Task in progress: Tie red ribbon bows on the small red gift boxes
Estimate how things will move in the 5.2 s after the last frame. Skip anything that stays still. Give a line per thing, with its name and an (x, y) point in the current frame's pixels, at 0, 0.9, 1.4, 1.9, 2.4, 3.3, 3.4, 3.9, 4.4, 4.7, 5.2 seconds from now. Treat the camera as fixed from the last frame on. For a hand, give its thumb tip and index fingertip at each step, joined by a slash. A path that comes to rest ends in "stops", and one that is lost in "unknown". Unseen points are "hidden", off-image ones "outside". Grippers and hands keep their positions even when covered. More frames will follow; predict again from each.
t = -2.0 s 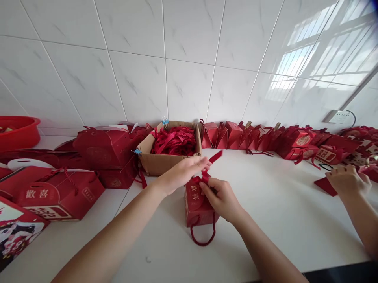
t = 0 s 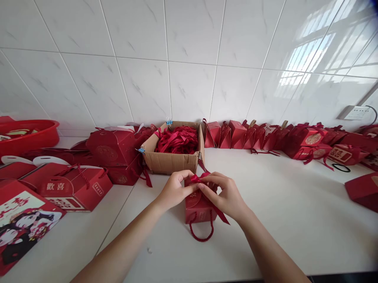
red satin ribbon: (200, 182) (201, 183) (202, 180) (205, 180) (199, 190) (198, 188) (199, 189) (196, 194) (198, 188) (198, 189) (196, 194)
left hand: (202, 184)/(199, 185) (198, 183)/(199, 181) (201, 177)/(199, 174) (201, 181)/(200, 181) (197, 185)/(199, 186) (195, 184)/(198, 186) (195, 184)/(198, 186) (196, 183)/(199, 186) (198, 183)/(199, 185) (198, 183)/(200, 185) (194, 179)/(198, 183)
right hand: (201, 187)/(198, 184) (200, 186)/(201, 190) (203, 180)/(202, 192) (204, 177)/(199, 185) (214, 190)/(213, 188) (212, 186)/(199, 189) (211, 187)/(198, 191) (207, 194)/(202, 204) (214, 186)/(204, 191) (210, 185)/(200, 190) (212, 186)/(192, 196)

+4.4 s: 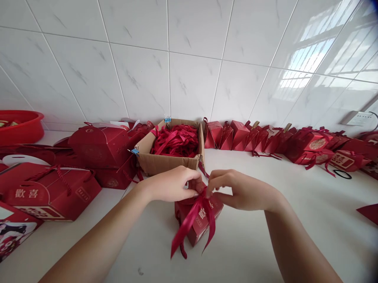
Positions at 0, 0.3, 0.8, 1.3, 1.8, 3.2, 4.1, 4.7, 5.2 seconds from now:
red satin ribbon: (200, 200) (200, 200) (197, 205) (195, 207) (195, 207) (197, 213) (197, 210) (202, 202) (202, 204)
left hand: (200, 194)/(201, 195) (199, 193)/(202, 195) (196, 188)/(199, 192) (194, 199)/(198, 199) (189, 195)/(194, 201) (201, 194)/(187, 193) (206, 195)/(193, 196) (208, 194)/(189, 196) (208, 195)/(189, 198)
right hand: (219, 198)/(207, 204) (213, 196)/(202, 202) (215, 196)/(193, 208) (217, 199)/(192, 211) (217, 198)/(193, 212) (219, 204)/(194, 218) (218, 204)/(195, 215) (217, 195)/(207, 196) (222, 195)/(213, 200)

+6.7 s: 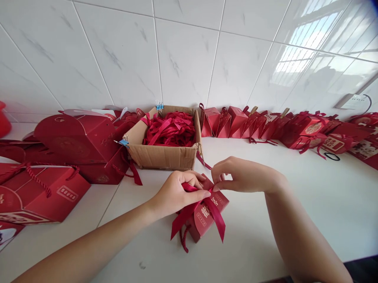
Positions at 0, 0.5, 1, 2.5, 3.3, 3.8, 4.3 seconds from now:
small red gift box with rope handle: (202, 209) (202, 209) (199, 211) (200, 214) (200, 211) (199, 213) (234, 187)
red satin ribbon: (204, 198) (203, 198) (197, 198) (196, 202) (198, 201) (197, 201) (230, 167)
left hand: (210, 194)/(186, 194) (208, 197)/(186, 194) (199, 175)/(195, 187) (182, 184)/(181, 185) (188, 181)/(191, 180) (183, 176)/(188, 175) (183, 176)/(189, 177)
right hand: (216, 188)/(220, 191) (220, 182)/(223, 187) (202, 189)/(206, 192) (197, 199)/(209, 203) (221, 187)/(209, 189) (220, 223)/(183, 181) (250, 194)/(230, 175)

